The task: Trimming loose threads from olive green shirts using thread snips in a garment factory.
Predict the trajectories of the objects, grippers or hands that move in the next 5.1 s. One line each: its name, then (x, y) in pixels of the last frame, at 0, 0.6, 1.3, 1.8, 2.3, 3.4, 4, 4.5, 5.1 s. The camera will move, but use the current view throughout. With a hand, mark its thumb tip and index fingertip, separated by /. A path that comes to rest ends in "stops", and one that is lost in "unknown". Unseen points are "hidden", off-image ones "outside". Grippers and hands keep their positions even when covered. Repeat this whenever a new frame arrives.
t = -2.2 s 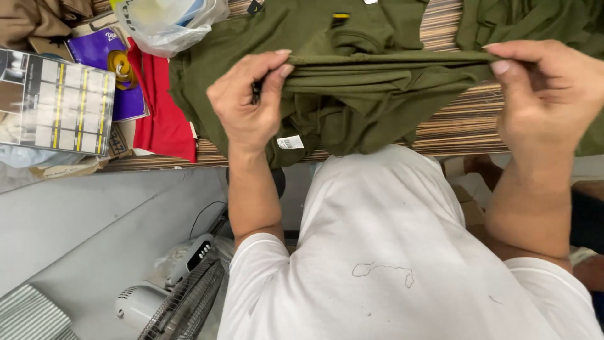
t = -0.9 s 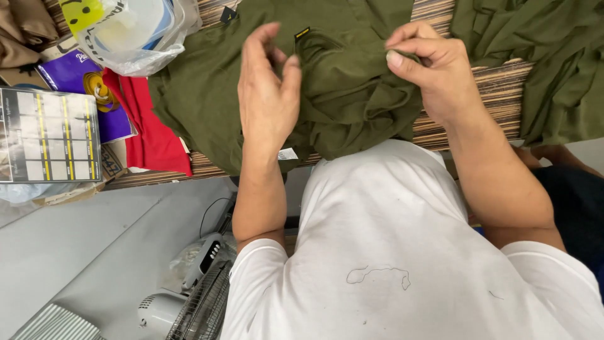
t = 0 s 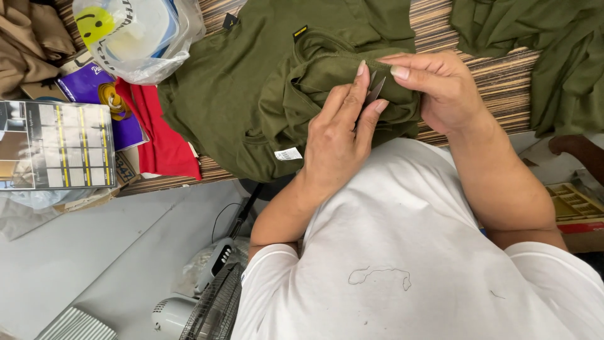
olive green shirt: (342, 77) (340, 80) (333, 78) (331, 82) (328, 80) (323, 87) (327, 84) (331, 109) (350, 95)
blue-handled thread snips: (372, 93) (371, 95) (363, 99) (358, 112) (350, 118) (340, 106) (350, 114) (331, 126) (269, 118)
left hand: (380, 104)/(363, 66) (378, 106)/(362, 70) (372, 109)/(357, 77) (371, 111)/(356, 83) (368, 120)/(356, 88) (346, 111)/(347, 90) (367, 114)/(366, 102) (345, 122)/(345, 127) (284, 102)/(288, 107)
right hand: (397, 74)/(378, 62) (393, 83)/(376, 73) (387, 84)/(370, 82) (378, 96)/(369, 93) (370, 108)/(373, 93) (394, 88)/(390, 90) (383, 102)/(382, 101) (366, 118)/(364, 99) (400, 116)/(387, 103)

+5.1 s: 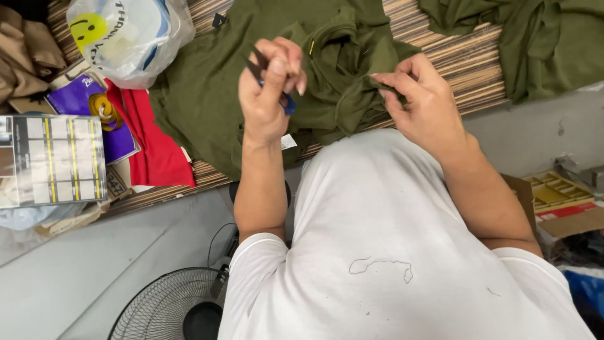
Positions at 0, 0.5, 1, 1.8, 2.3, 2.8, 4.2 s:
olive green shirt: (342, 71) (341, 77) (338, 74) (329, 75) (328, 79) (329, 78) (333, 83)
blue-handled thread snips: (270, 80) (276, 68) (242, 55) (229, 60) (230, 54) (219, 50) (262, 93)
left hand: (283, 60)/(287, 69) (288, 47)/(296, 60) (252, 29)/(261, 45) (240, 35)/(252, 49) (244, 35)/(255, 49) (234, 31)/(246, 46) (260, 96)/(263, 95)
right hand: (390, 86)/(377, 73) (390, 87)/(365, 64) (366, 76)/(384, 67) (360, 81)/(348, 76) (359, 81)/(355, 71) (366, 104)/(369, 81) (407, 104)/(372, 80)

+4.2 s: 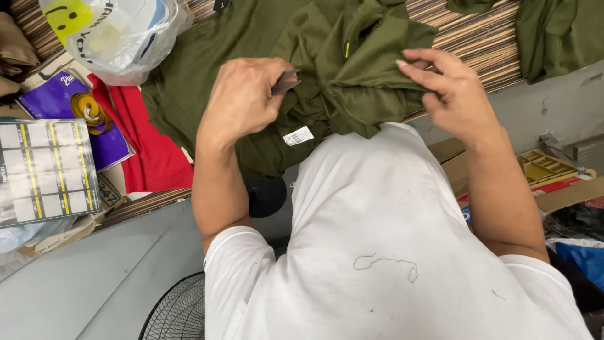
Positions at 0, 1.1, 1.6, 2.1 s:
olive green shirt: (355, 70) (360, 69) (364, 66) (371, 62)
blue-handled thread snips: (282, 84) (310, 63) (322, 68) (320, 74)
left hand: (280, 88)/(284, 85) (337, 57)/(322, 68) (342, 57)/(330, 67) (339, 65)/(331, 69)
right hand: (434, 88)/(400, 65) (400, 90)/(408, 82) (413, 72)/(437, 68) (419, 53)/(420, 50)

